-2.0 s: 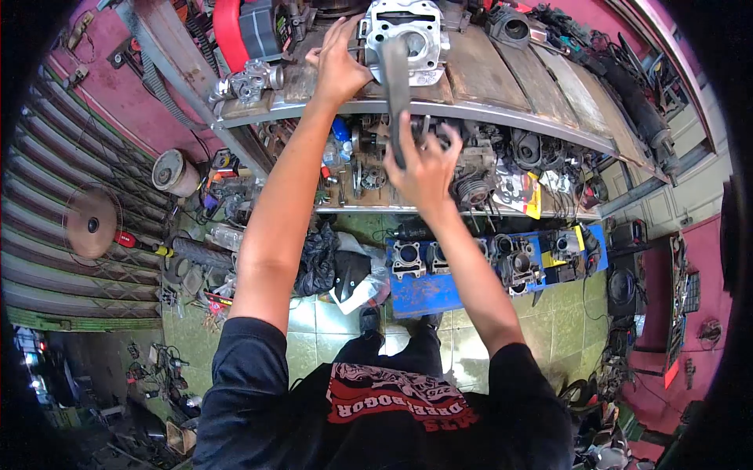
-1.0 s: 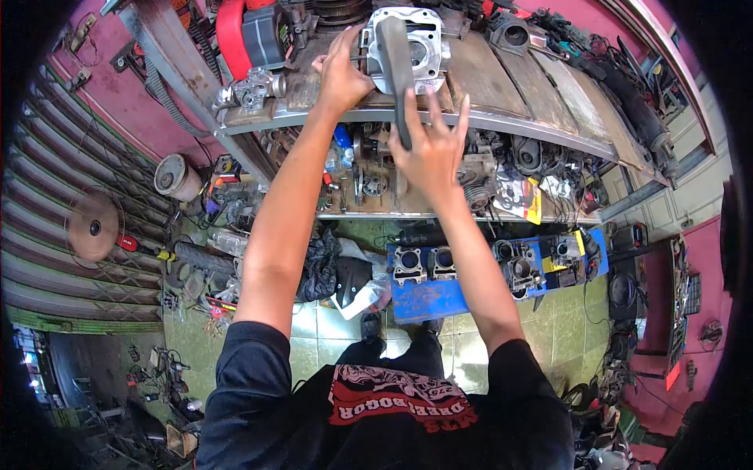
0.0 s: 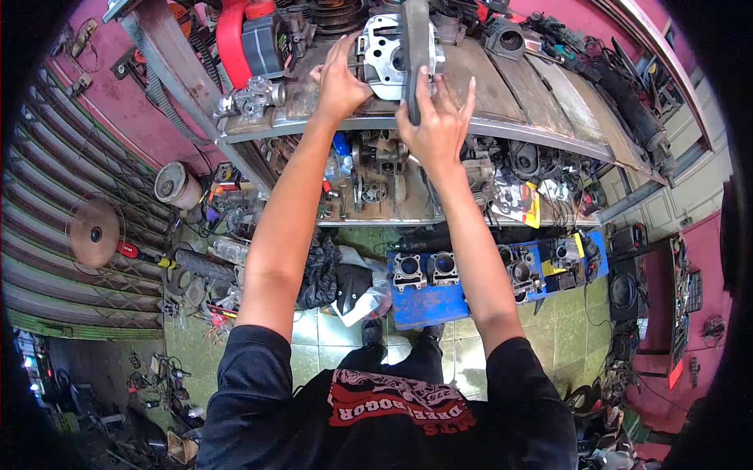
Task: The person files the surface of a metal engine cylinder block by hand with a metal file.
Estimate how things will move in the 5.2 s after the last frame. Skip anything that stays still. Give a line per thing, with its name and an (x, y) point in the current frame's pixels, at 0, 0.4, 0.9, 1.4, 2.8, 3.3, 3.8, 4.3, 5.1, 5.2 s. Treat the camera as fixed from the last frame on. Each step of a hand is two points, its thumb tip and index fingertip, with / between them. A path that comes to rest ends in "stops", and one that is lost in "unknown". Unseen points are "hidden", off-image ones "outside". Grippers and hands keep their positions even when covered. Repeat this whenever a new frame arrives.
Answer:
long file-like wire brush with dark handle: (418, 56) (380, 74) (375, 108) (417, 83) (423, 109) (426, 88) (421, 116) (442, 128) (465, 143) (471, 142)
silver finned cylinder head: (398, 56) (399, 55) (401, 57) (401, 57) (404, 64) (408, 65) (412, 65) (412, 65) (411, 56) (413, 57)
left hand: (365, 81)/(359, 33) (368, 80)/(354, 35) (372, 74)/(355, 33) (363, 82)/(360, 35) (362, 83)/(364, 37) (391, 64)/(381, 31) (390, 61)/(393, 25) (391, 61)/(388, 24) (410, 31)/(409, 19) (412, 33)/(411, 21)
right hand: (405, 101)/(423, 63) (376, 122)/(385, 80) (377, 154)/(382, 114) (403, 128)/(421, 89) (409, 150)/(426, 117) (411, 134)/(430, 98) (407, 161)/(424, 127) (419, 169)/(445, 135) (446, 183)/(472, 149) (451, 183)/(476, 149)

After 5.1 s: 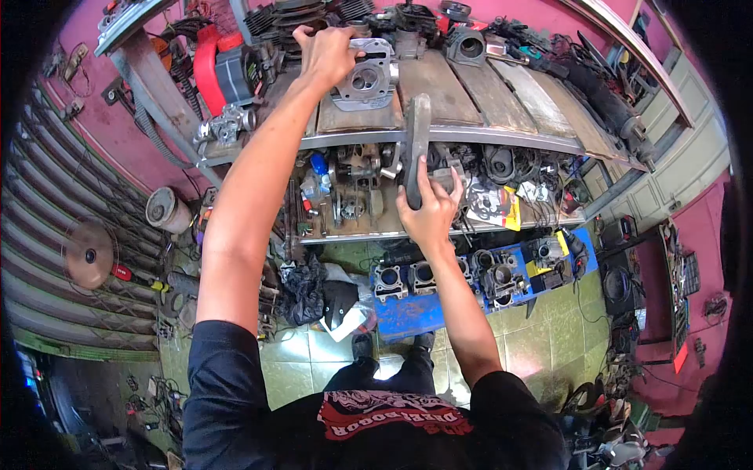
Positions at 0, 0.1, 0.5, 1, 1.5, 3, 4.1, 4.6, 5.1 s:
long file-like wire brush with dark handle: (416, 149) (422, 147) (415, 118) (423, 154) (417, 133) (362, 112) (369, 120) (370, 113) (371, 140)
silver finned cylinder head: (364, 74) (366, 74) (366, 70) (373, 100) (371, 93) (365, 91) stops
left hand: (361, 50)/(360, 39) (363, 52)/(362, 41) (361, 88)/(366, 76) (368, 134)/(377, 130) (367, 128)/(372, 121) (344, 131)/(330, 98) (344, 122)/(331, 99) (344, 119)/(330, 99) (335, 114)/(331, 97)
right hand: (403, 189)/(422, 154) (407, 189)/(426, 153) (395, 164)/(419, 124) (404, 196)/(430, 158) (397, 170)/(419, 134) (365, 155)/(364, 121) (371, 164)/(371, 132) (374, 156)/(370, 125) (383, 181)/(376, 153)

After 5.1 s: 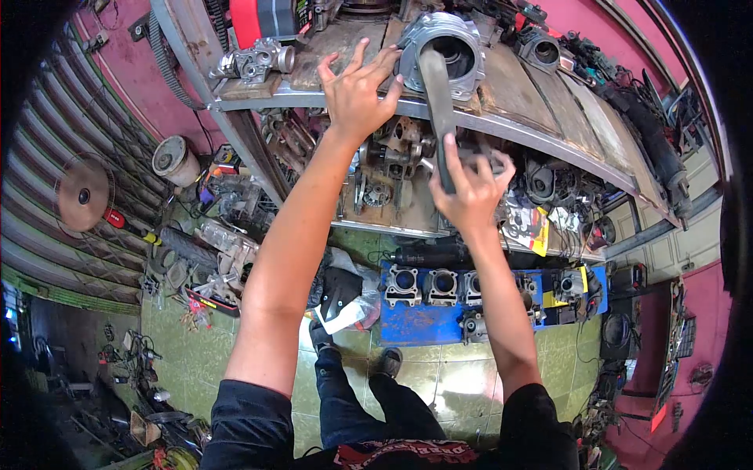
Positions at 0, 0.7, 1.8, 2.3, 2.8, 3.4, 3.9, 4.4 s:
long file-like wire brush with dark handle: (441, 117) (443, 89) (500, 86) (473, 87) (455, 99) (447, 125) (502, 102) (495, 97)
right hand: (442, 171)/(447, 134) (435, 147)/(445, 106) (465, 137)/(505, 103) (451, 139)/(478, 101) (436, 150)/(457, 113) (429, 178)/(453, 139) (463, 145)/(505, 112) (456, 131)/(497, 104)

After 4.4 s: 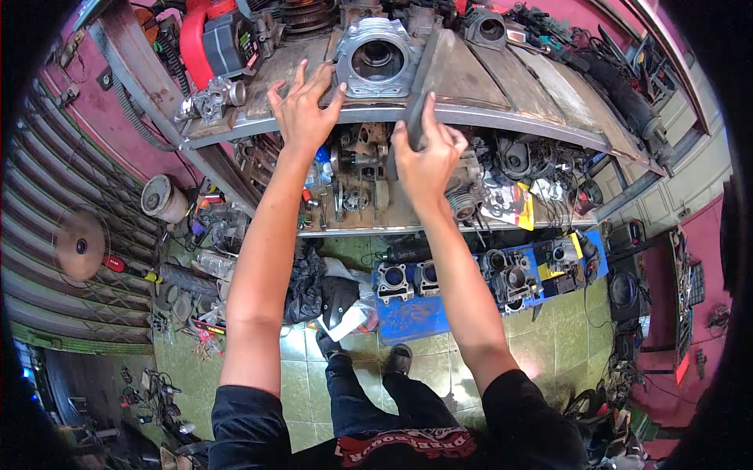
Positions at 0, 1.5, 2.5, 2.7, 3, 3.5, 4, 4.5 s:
long file-like wire brush with dark handle: (426, 87) (450, 53) (468, 68) stops
silver finned cylinder head: (376, 59) (375, 60) (373, 50) (373, 48) (367, 49) (372, 50) (363, 52) (369, 45)
left hand: (342, 85)/(333, 69) (340, 86)/(331, 68) (347, 67)/(337, 47) (351, 70)/(342, 46) (354, 78)/(341, 50) (346, 33)/(324, 18) (344, 46)/(341, 34) (375, 50)/(339, 26)
right hand: (397, 128)/(431, 93) (445, 85)/(458, 54) (353, 76)/(373, 29) (346, 71)/(378, 31) (354, 70)/(395, 26) (364, 72)/(404, 34) (375, 76)/(399, 33) (379, 74)/(392, 45)

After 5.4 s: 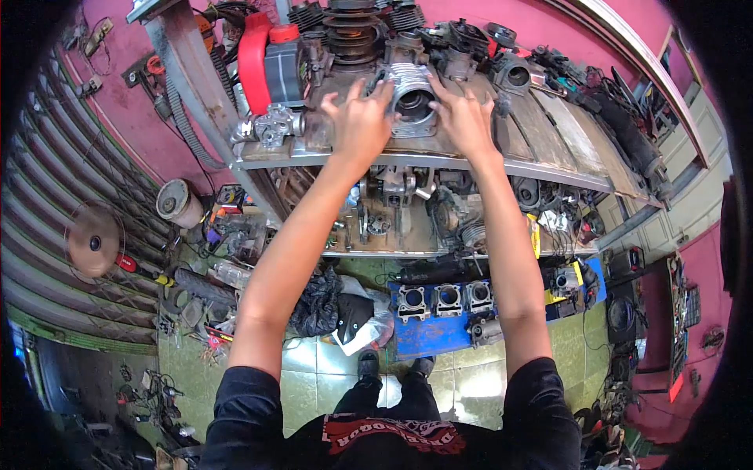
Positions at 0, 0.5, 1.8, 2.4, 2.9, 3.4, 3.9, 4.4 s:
silver finned cylinder head: (409, 99) (393, 90) (361, 78) (364, 76) (363, 71) stops
left hand: (397, 118)/(388, 85) (368, 95)/(385, 66) (338, 76)/(347, 59) (339, 71)/(355, 50) (338, 63)/(349, 51) (339, 63)/(348, 51) (375, 87)/(384, 76) (421, 250)/(425, 244)
right hand: (432, 104)/(430, 76) (411, 92)/(400, 65) (374, 81)/(368, 60) (383, 81)/(366, 50) (385, 79)/(367, 45) (384, 80)/(365, 46) (388, 104)/(386, 100) (428, 260)/(426, 255)

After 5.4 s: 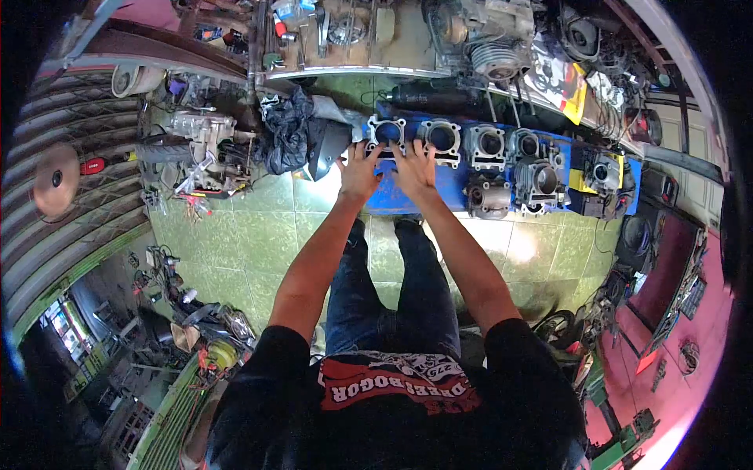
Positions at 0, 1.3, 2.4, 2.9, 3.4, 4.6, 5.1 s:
gray engine cylinder block: (386, 136) (360, 102) hidden hidden hidden hidden hidden
left hand: (380, 174)/(382, 144) (351, 153)/(349, 129) unknown
right hand: (392, 174)/(393, 143) (380, 152)/(380, 132) unknown

